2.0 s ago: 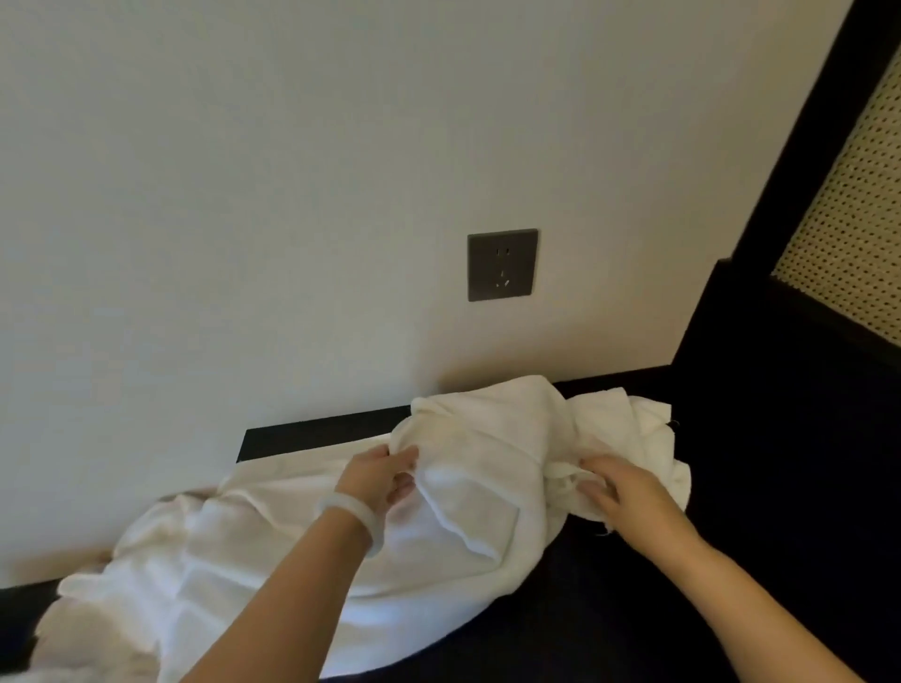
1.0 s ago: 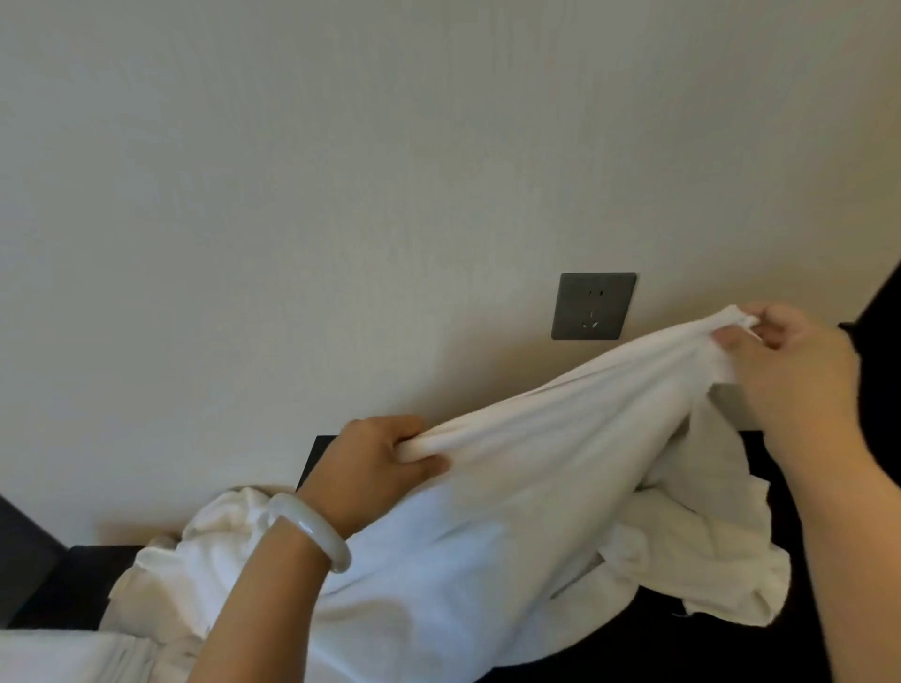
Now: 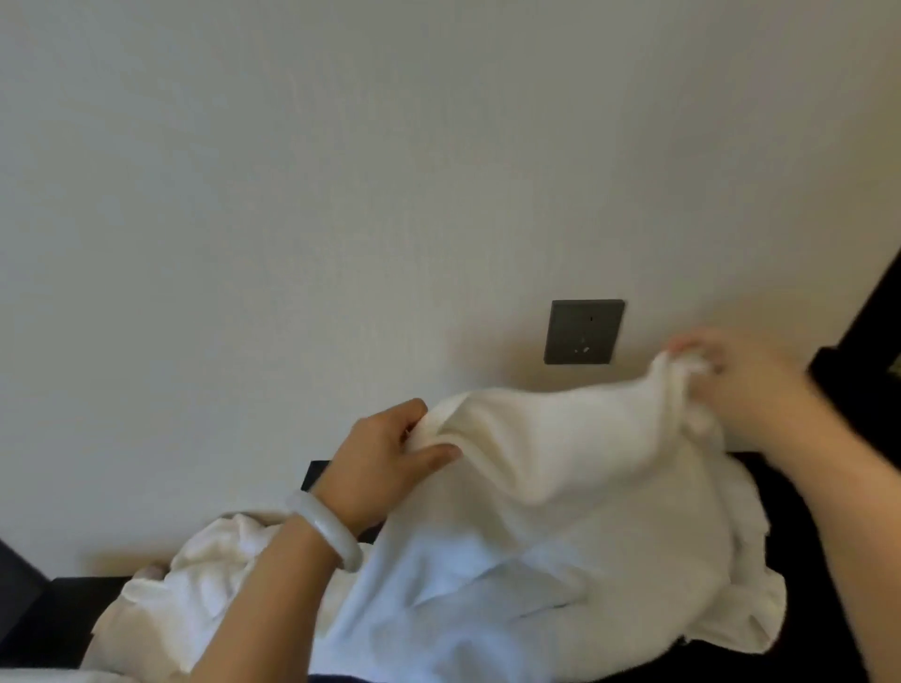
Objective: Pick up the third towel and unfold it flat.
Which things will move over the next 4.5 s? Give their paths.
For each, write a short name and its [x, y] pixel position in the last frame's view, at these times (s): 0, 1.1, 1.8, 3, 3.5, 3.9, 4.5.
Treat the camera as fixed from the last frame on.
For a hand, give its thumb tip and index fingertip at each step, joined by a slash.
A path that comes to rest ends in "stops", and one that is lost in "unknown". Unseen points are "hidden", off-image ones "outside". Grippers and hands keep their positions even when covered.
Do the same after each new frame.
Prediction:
white towel: [556, 535] [519, 597] [485, 619] [556, 677] outside outside outside
left hand: [457, 445]/[424, 455] [414, 510]/[418, 523] [651, 650]/[645, 625] outside [654, 602]/[682, 613] [713, 643]/[728, 639] [667, 573]/[673, 550]
right hand: [667, 383]/[658, 354] [592, 466]/[606, 433] [644, 621]/[646, 606] outside outside outside outside

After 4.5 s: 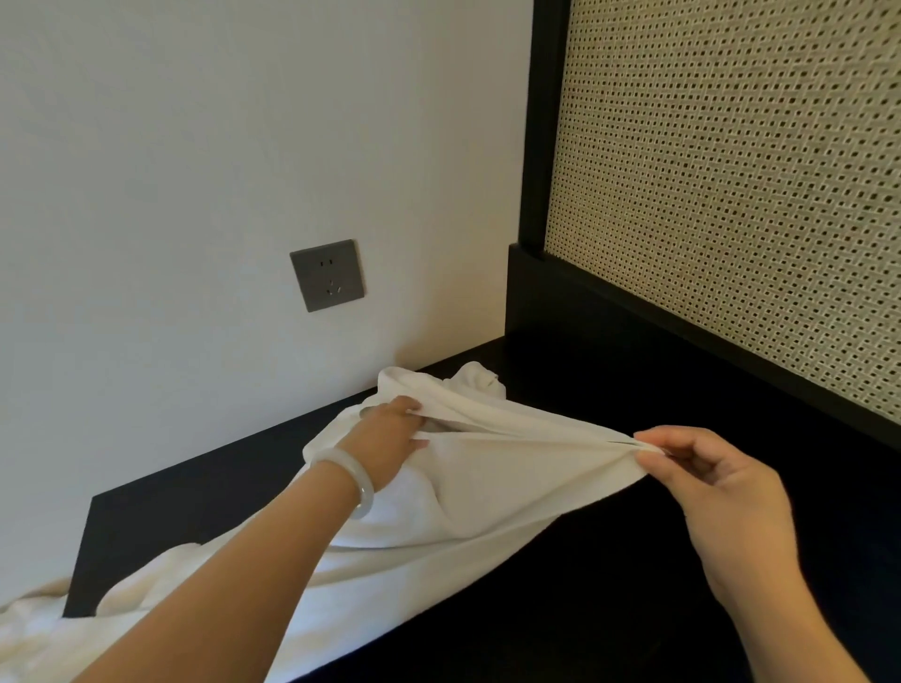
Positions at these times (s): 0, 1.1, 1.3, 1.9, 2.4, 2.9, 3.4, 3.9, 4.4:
white towel: [408, 514] outside [184, 142] [343, 352] [309, 352] [354, 416] [369, 415] stops
right hand: [641, 454]/[638, 434] outside outside outside outside [423, 6]/outside outside outside outside

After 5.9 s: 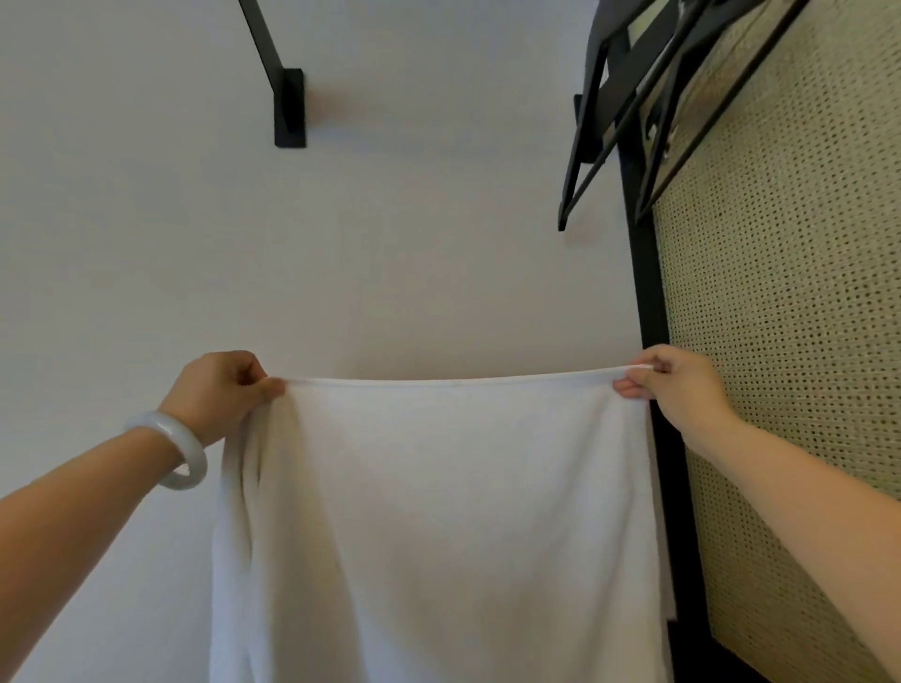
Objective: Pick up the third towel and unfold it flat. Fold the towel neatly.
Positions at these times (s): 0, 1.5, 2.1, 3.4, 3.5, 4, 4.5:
white towel: [450, 549] [428, 655] outside outside outside outside outside
left hand: [279, 382]/[259, 400] [248, 513]/[252, 514] outside outside outside outside outside
right hand: [634, 375]/[630, 371] [641, 483]/[636, 487] outside outside outside outside outside

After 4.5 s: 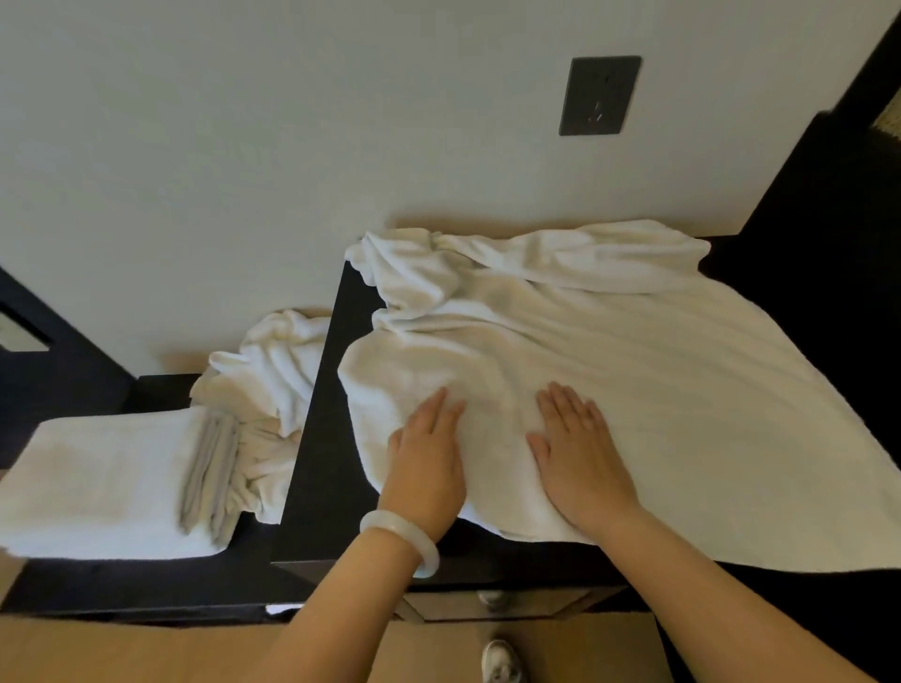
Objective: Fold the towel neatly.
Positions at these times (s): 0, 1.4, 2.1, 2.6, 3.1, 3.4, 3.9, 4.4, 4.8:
white towel: [591, 394] [531, 392] [501, 404] [505, 397] [501, 410] [505, 411] [501, 419] [504, 410] [490, 406]
left hand: [450, 440]/[460, 389] [315, 467]/[300, 432] [236, 530]/[230, 517] [253, 537]/[265, 522] [236, 545]/[249, 533] [222, 615]/[235, 607] [282, 533]/[285, 528] [306, 397]/[295, 422] [293, 407]/[302, 416]
right hand: [533, 422]/[541, 386] [500, 454]/[505, 400] [499, 456]/[507, 399] [438, 549]/[442, 541] [449, 526]/[445, 538] [481, 459]/[476, 467] [489, 492]/[508, 429] [518, 396]/[526, 364] [509, 400]/[520, 358]

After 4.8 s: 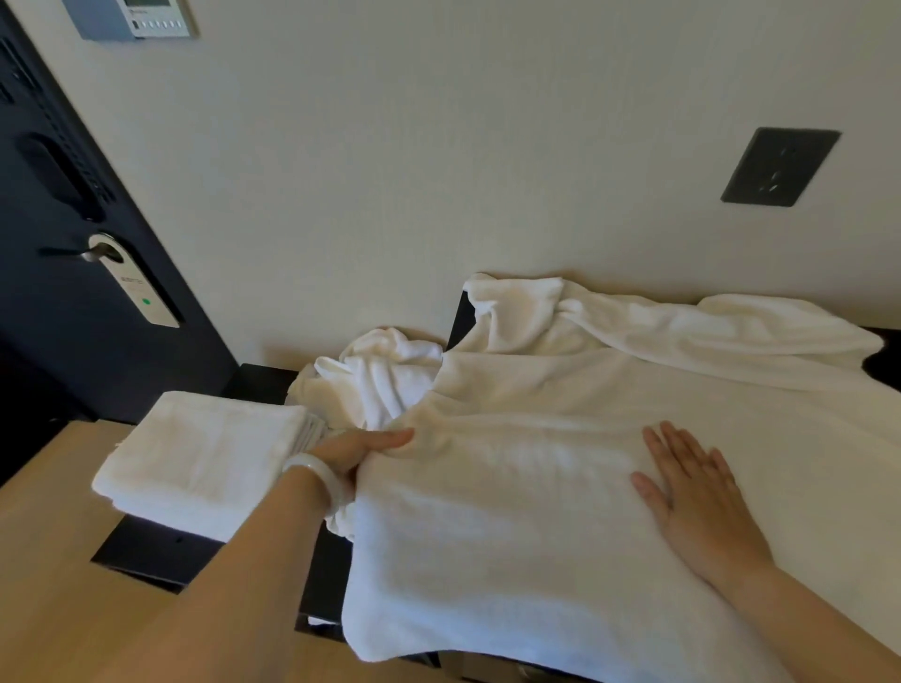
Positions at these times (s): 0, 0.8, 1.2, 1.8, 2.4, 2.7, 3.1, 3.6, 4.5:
white towel: [626, 479] [664, 484] [680, 467] [646, 461] [685, 457] [678, 455] [675, 427] [661, 376] [608, 350]
left hand: [426, 438]/[417, 444] [646, 477]/[627, 433] [653, 478]/[615, 459] [785, 502]/[761, 465] [568, 439]/[540, 412] [567, 484]/[554, 445] [502, 376]/[496, 383] [466, 320]/[464, 342] [468, 278]/[467, 277]
right hand: [644, 475]/[650, 428] [674, 444]/[671, 422] outside outside [789, 461]/[778, 439] [791, 463]/[782, 445] [635, 409]/[631, 400] [626, 383]/[631, 380] [585, 331]/[594, 303]

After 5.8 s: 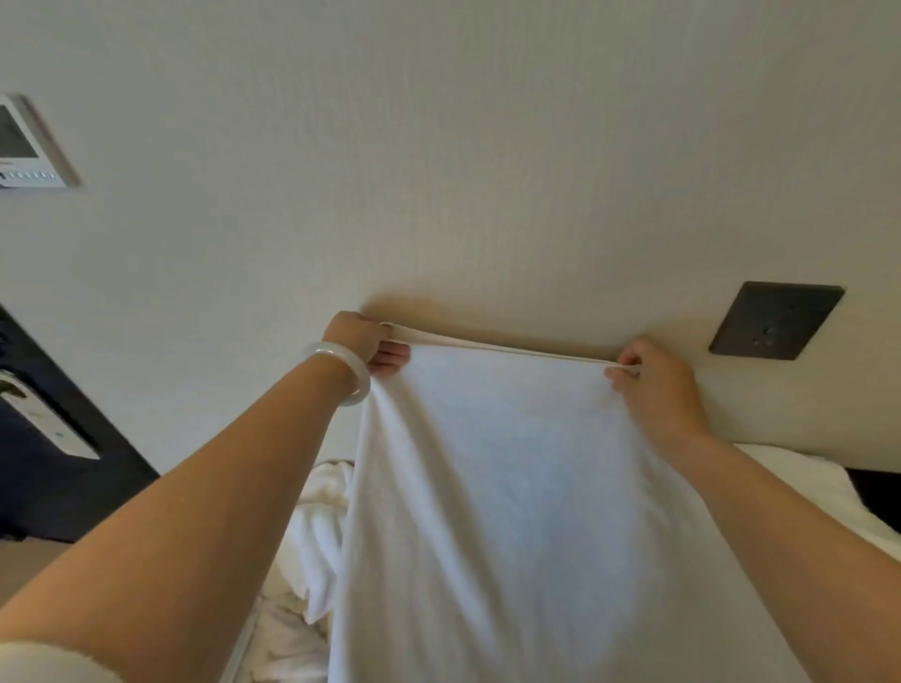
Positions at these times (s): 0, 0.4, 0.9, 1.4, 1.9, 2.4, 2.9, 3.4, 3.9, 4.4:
white towel: [570, 549] [607, 585] outside outside [660, 595] [693, 607] [753, 579] [768, 563] [696, 571] [707, 587]
left hand: [388, 337]/[392, 337] [472, 523]/[459, 477] [518, 604]/[504, 556] [574, 632]/[546, 600] [745, 507]/[722, 460] [804, 555]/[790, 486] [880, 460]/[893, 493] [798, 474]/[794, 472] [682, 449]/[683, 453] [741, 545]/[708, 513]
right hand: [614, 369]/[624, 372] [607, 534]/[594, 500] [729, 611]/[734, 566] [863, 658]/[854, 621] [845, 523]/[867, 507] [855, 577]/[898, 564] [891, 518]/outside outside outside [897, 520]/[897, 492]

